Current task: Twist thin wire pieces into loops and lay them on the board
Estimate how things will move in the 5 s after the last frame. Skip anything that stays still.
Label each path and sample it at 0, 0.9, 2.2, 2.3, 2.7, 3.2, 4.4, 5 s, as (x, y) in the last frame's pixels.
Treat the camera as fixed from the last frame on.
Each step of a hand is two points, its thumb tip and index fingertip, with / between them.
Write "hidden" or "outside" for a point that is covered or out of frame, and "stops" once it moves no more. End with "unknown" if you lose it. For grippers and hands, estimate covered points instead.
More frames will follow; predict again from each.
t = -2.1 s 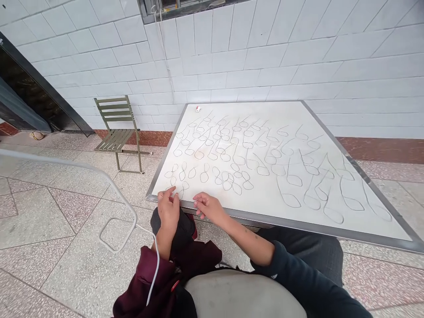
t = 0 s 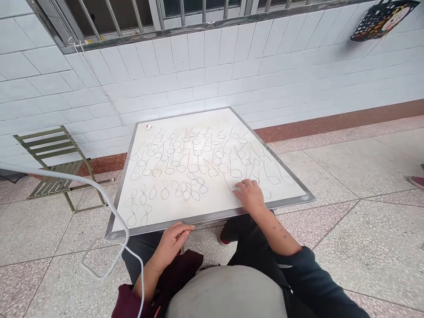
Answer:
thin wire loop: (235, 186) (207, 207) (196, 227) (195, 227) (195, 229) (197, 225) (195, 228) (193, 230)
left hand: (189, 232)/(196, 230) (186, 223)/(189, 217) (191, 229)/(196, 225) (192, 230)/(196, 225) (193, 230)/(200, 232) (188, 229)/(194, 228) (195, 234)/(188, 215) (192, 234)/(184, 215)
right hand: (235, 190)/(237, 187) (215, 208)/(214, 209) (198, 227)/(198, 228) (198, 228)/(198, 227) (197, 231)/(199, 230) (201, 221)/(197, 218) (206, 225)/(196, 221) (210, 230)/(195, 229)

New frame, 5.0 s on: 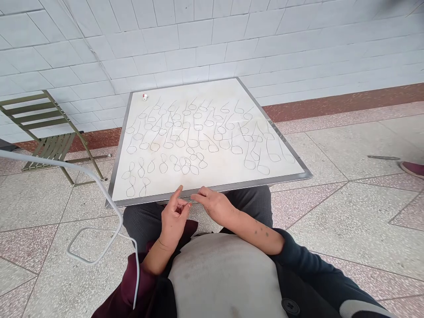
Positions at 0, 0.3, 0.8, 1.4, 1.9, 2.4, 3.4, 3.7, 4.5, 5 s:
thin wire loop: (189, 201) (189, 200) (189, 201) (191, 201) (191, 202) (191, 202) (190, 201) (191, 201) (181, 203) (182, 207)
left hand: (189, 204)/(182, 187) (189, 205)/(182, 188) (190, 205)/(185, 190) (193, 207)/(187, 190) (191, 206)/(185, 190) (192, 206)/(186, 190) (191, 206)/(187, 190) (193, 208)/(190, 192) (179, 199)/(170, 186) (180, 199)/(171, 186)
right hand: (206, 201)/(192, 200) (207, 201)/(195, 200) (206, 202)/(194, 203) (195, 198)/(196, 201) (193, 199)/(192, 199) (192, 198)/(194, 201) (191, 197)/(192, 201) (190, 199)/(191, 205) (187, 208)/(180, 207) (183, 215)/(181, 203)

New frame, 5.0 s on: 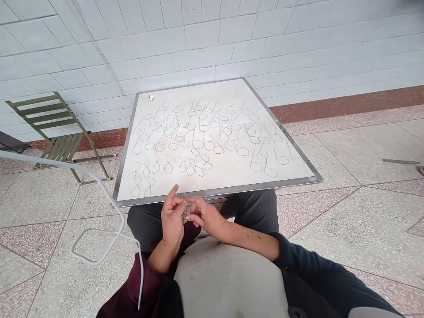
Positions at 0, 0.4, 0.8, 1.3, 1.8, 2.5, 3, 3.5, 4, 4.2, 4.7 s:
thin wire loop: (187, 208) (191, 204) (192, 203) (193, 201) (193, 201) (194, 201) (194, 201) (194, 201) (199, 202) (197, 202) (194, 201)
left hand: (185, 200)/(177, 186) (190, 201)/(180, 186) (191, 200)/(181, 186) (191, 202)/(182, 187) (191, 201)/(182, 185) (192, 202)/(182, 185) (191, 204)/(185, 185) (193, 201)/(182, 183) (196, 201)/(188, 186) (195, 201)/(188, 186) (190, 201)/(183, 187)
right hand: (188, 217)/(186, 204) (195, 206)/(190, 205) (195, 205)/(191, 203) (198, 203)/(193, 202) (197, 205)/(194, 199) (198, 204)/(193, 200) (199, 203)/(193, 200) (200, 202)/(194, 200) (202, 203)/(198, 201) (202, 204)/(196, 199) (200, 204)/(195, 199)

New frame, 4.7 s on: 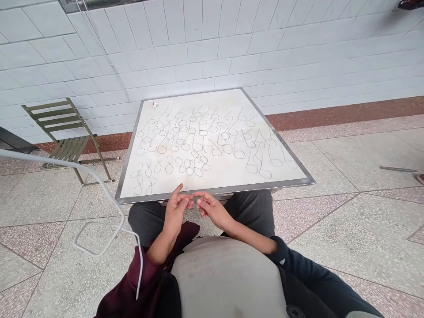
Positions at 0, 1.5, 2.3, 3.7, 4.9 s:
thin wire loop: (193, 198) (164, 188) (164, 184) stops
thin wire loop: (252, 165) (252, 165) (252, 165) (249, 166) (197, 198)
left hand: (188, 197)/(183, 185) (162, 201)/(155, 194) (164, 200)/(161, 195) (194, 212)/(196, 208) (195, 201)/(197, 196)
right hand: (198, 200)/(193, 196) (169, 191)/(166, 185) (202, 203)/(198, 205) (249, 171)/(245, 169) (210, 209)/(203, 210)

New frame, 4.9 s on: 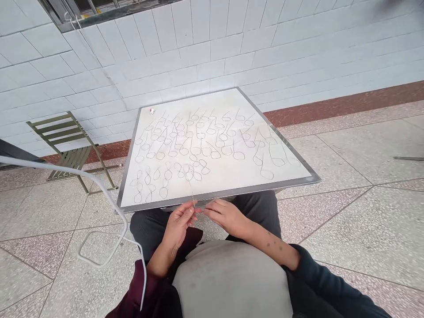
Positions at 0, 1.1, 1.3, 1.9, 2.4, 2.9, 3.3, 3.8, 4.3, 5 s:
left hand: (194, 208)/(196, 202) (200, 212)/(203, 211) (198, 211)/(202, 208) (199, 210)/(205, 209) (197, 208)/(198, 203) (196, 211)/(188, 195) (192, 208)/(181, 195) (193, 210)/(182, 195) (193, 210)/(184, 196) (194, 210)/(188, 198)
right hand: (210, 215)/(203, 216) (205, 210)/(203, 209) (205, 210)/(203, 210) (207, 205)/(204, 202) (209, 200)/(204, 200) (205, 200)/(195, 191) (200, 201)/(189, 195) (201, 205)/(194, 206) (205, 207)/(197, 210) (205, 206)/(196, 212)

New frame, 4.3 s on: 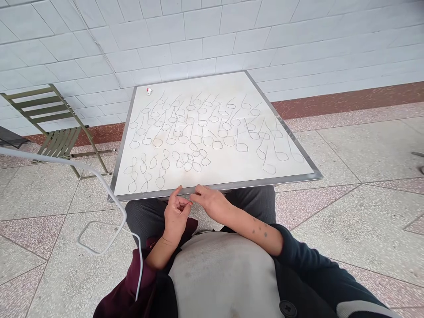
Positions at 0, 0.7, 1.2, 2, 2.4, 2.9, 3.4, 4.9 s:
left hand: (191, 203)/(181, 187) (192, 203)/(185, 190) (191, 203)/(186, 189) (195, 204)/(188, 189) (200, 207)/(191, 189) (204, 210)/(190, 187) (196, 206)/(188, 189) (194, 205)/(189, 190)
right hand: (204, 200)/(194, 203) (203, 199)/(194, 205) (193, 196)/(194, 199) (197, 194)/(196, 196) (198, 193)/(197, 194) (198, 191)/(198, 193) (199, 193)/(198, 195) (194, 196)/(191, 196)

